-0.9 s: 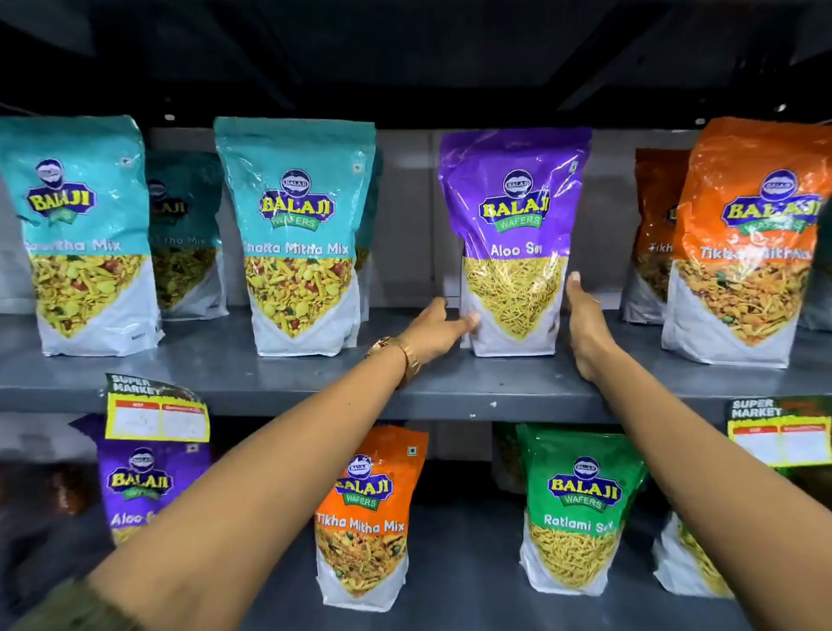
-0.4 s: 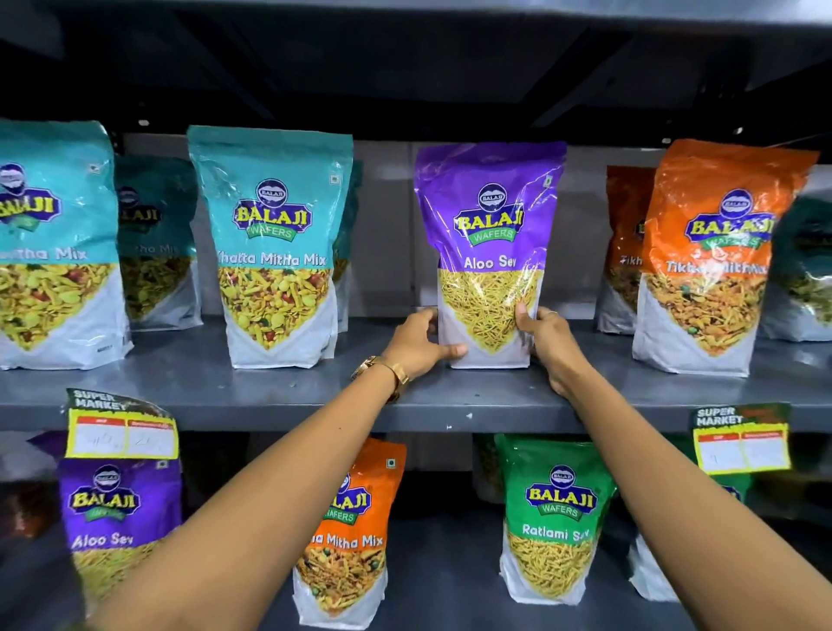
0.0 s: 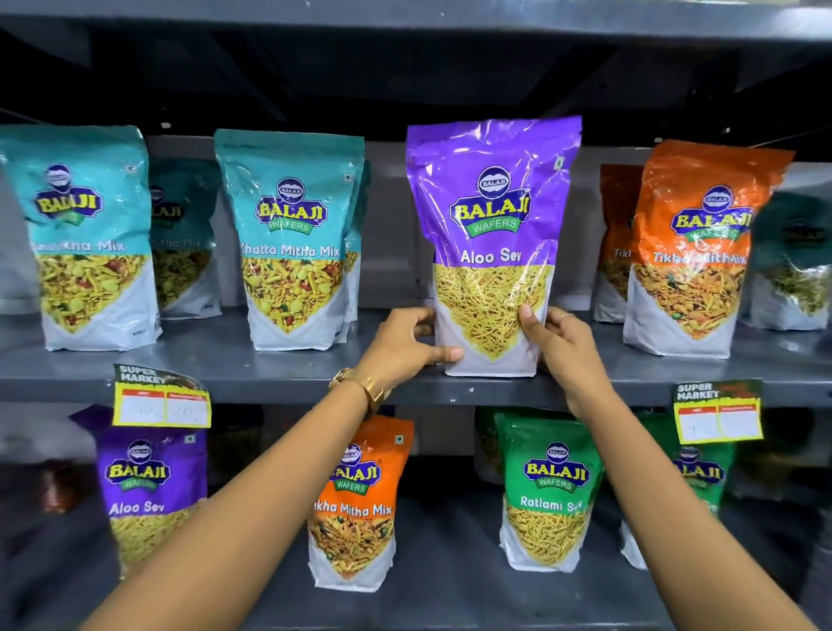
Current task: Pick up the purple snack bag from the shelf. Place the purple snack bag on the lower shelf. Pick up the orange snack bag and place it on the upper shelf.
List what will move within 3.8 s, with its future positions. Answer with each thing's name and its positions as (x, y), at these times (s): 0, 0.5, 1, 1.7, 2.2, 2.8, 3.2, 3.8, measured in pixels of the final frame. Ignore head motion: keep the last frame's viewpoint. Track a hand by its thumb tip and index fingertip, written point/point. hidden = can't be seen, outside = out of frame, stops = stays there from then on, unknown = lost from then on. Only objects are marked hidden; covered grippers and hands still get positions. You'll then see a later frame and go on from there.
purple Aloo Sev snack bag: (493, 247) (517, 315) (472, 553) (451, 525) (452, 518) stops
orange Tikha Mitha Mix snack bag: (356, 502) (356, 502) (356, 502) (356, 502) (356, 502) (336, 516) (280, 544) (264, 571)
left hand: (460, 358)/(447, 328) (445, 534)/(444, 455) outside (423, 627)/(408, 578) (382, 615)/(373, 611) (322, 596)/(303, 567) outside/(254, 611) outside
right hand: (520, 307)/(511, 318) (558, 477)/(541, 452) outside/(504, 616) (473, 600)/(486, 567) (440, 624)/(439, 623) (346, 577)/(370, 566) (302, 615)/(325, 588) outside

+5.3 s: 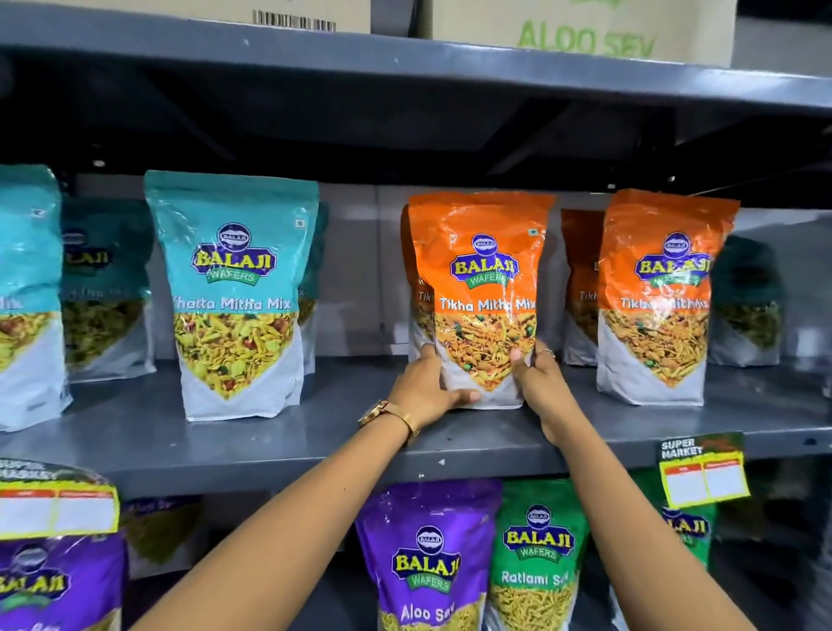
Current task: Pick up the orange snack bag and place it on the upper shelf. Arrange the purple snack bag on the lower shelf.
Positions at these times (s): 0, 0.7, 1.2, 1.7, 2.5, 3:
purple Aloo Sev snack bag: (428, 579) (428, 579) (428, 579) (428, 579) (345, 599) (274, 570)
orange Tikha Mitha Mix snack bag: (482, 298) (482, 299) (479, 331) stops
left hand: (484, 392)/(438, 352) (479, 392)/(435, 350) (469, 420)/(431, 334) outside/(356, 622) outside outside/(246, 618)
right hand: (511, 347)/(511, 336) (514, 358)/(517, 342) (521, 390)/(525, 362) outside/(480, 628) outside outside/(312, 625)

